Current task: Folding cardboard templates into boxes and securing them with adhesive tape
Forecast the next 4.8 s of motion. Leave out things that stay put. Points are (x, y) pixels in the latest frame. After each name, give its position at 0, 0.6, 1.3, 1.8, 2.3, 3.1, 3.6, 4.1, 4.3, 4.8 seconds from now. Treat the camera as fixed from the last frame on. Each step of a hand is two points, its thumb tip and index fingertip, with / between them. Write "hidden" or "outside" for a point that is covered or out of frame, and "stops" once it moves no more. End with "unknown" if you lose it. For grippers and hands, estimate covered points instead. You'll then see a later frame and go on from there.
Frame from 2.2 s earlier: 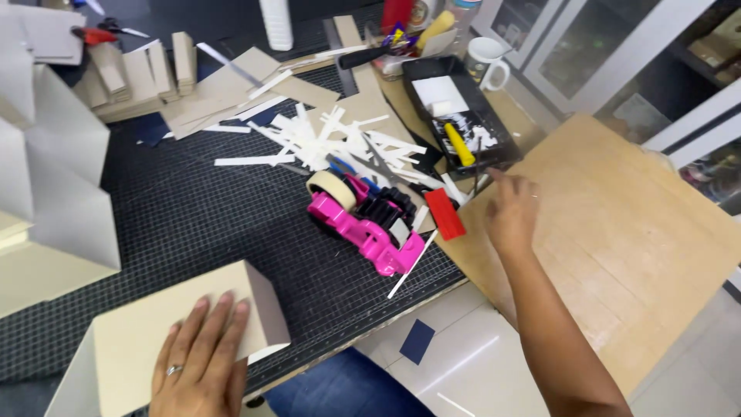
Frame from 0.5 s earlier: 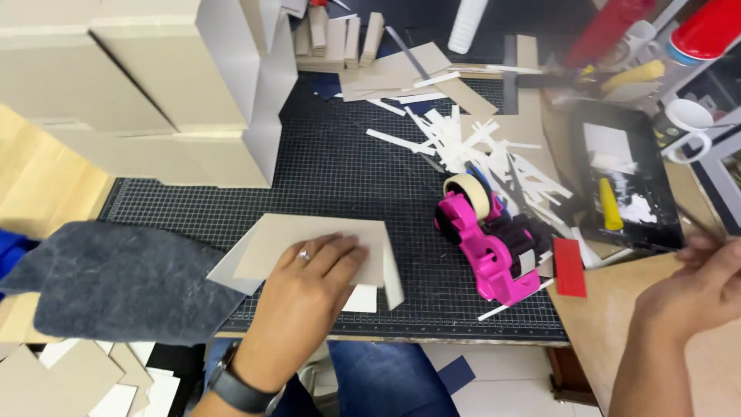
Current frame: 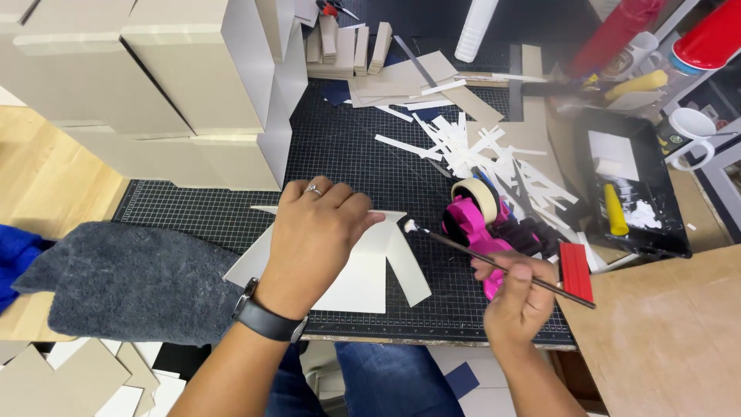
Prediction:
beige cardboard box template: (342, 253) (343, 251) (347, 250) (353, 249) (354, 252) stops
thin dark glue brush: (500, 265) (493, 253) (514, 263) (505, 258) (541, 283) (542, 284) (553, 306) (534, 292) (546, 292) (540, 294)
right hand: (518, 269)/(505, 262) (510, 252)/(498, 251) (540, 255)/(522, 259) (527, 257)/(508, 256) (573, 272)/(548, 280) (575, 278)/(549, 282) (587, 298)/(560, 304) (565, 286)/(538, 290) (583, 288)/(556, 290) (573, 283)/(550, 291)

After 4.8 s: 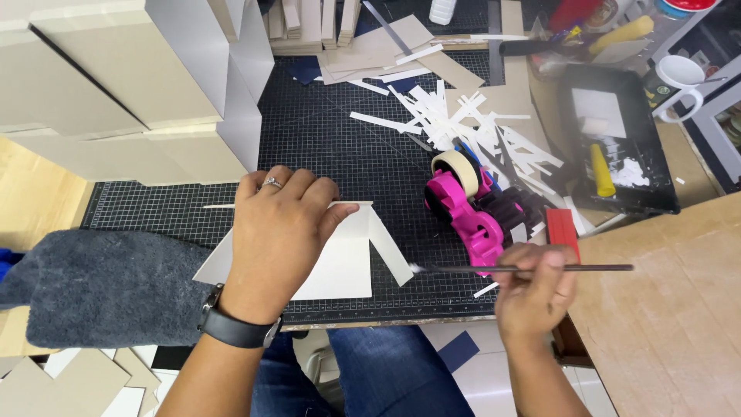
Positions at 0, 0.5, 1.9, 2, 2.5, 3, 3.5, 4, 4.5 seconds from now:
beige cardboard box template: (324, 246) (325, 247) (336, 238) (339, 240) (331, 244) (323, 235) (311, 227) (311, 227) (304, 230)
thin dark glue brush: (521, 269) (494, 236) (648, 217) stops
left hand: (356, 205)/(322, 207) (357, 204)/(321, 206) (342, 199)/(332, 194) (351, 198)/(333, 196) (360, 199)/(344, 193) (334, 200)/(313, 192) (346, 258)/(373, 226) (340, 267)/(380, 251) (321, 306)/(374, 294)
right hand: (553, 256)/(530, 266) (525, 236)/(507, 235) (734, 259)/outside (706, 247)/outside (413, 315)/(388, 218) (380, 322)/(383, 220) (367, 318)/(383, 223) (365, 316)/(386, 224) (363, 314)/(382, 223)

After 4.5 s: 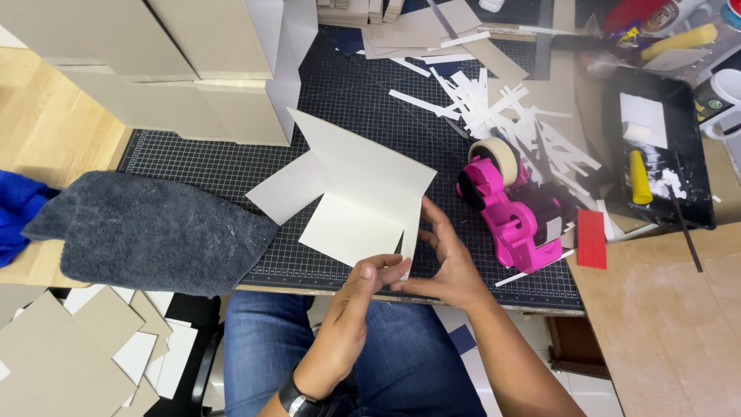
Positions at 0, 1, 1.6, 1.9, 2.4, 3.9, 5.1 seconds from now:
beige cardboard box template: (350, 195) (353, 195) (380, 207) (377, 212) (367, 197) stops
left hand: (367, 267)/(413, 265) (226, 253)/(222, 254) (393, 183)/(413, 110) (422, 187)/(449, 141) (395, 237)/(425, 196) (389, 244)/(427, 202) (408, 268)/(429, 218)
right hand: (394, 285)/(424, 199) (395, 289)/(430, 196) (403, 275)/(438, 192) (406, 277)/(443, 194) (402, 273)/(443, 200) stops

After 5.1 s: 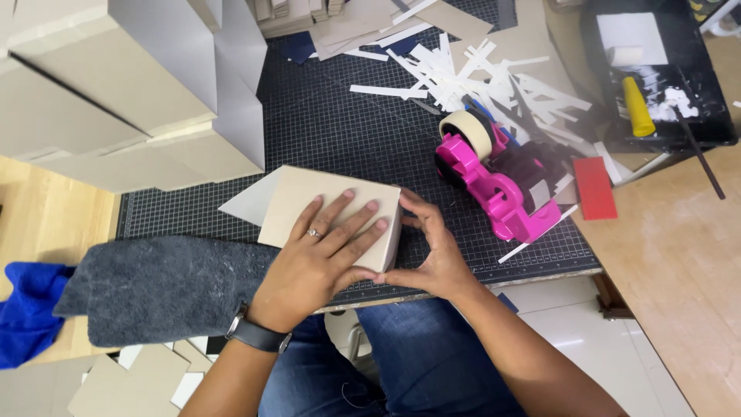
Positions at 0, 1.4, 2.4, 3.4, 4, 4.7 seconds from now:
left hand: (379, 277)/(385, 223) (381, 278)/(385, 226) (380, 279)/(385, 226) (374, 277)/(385, 224) (378, 277)/(383, 224) (370, 260)/(385, 226)
right hand: (380, 280)/(403, 202) (379, 284)/(397, 220) stops

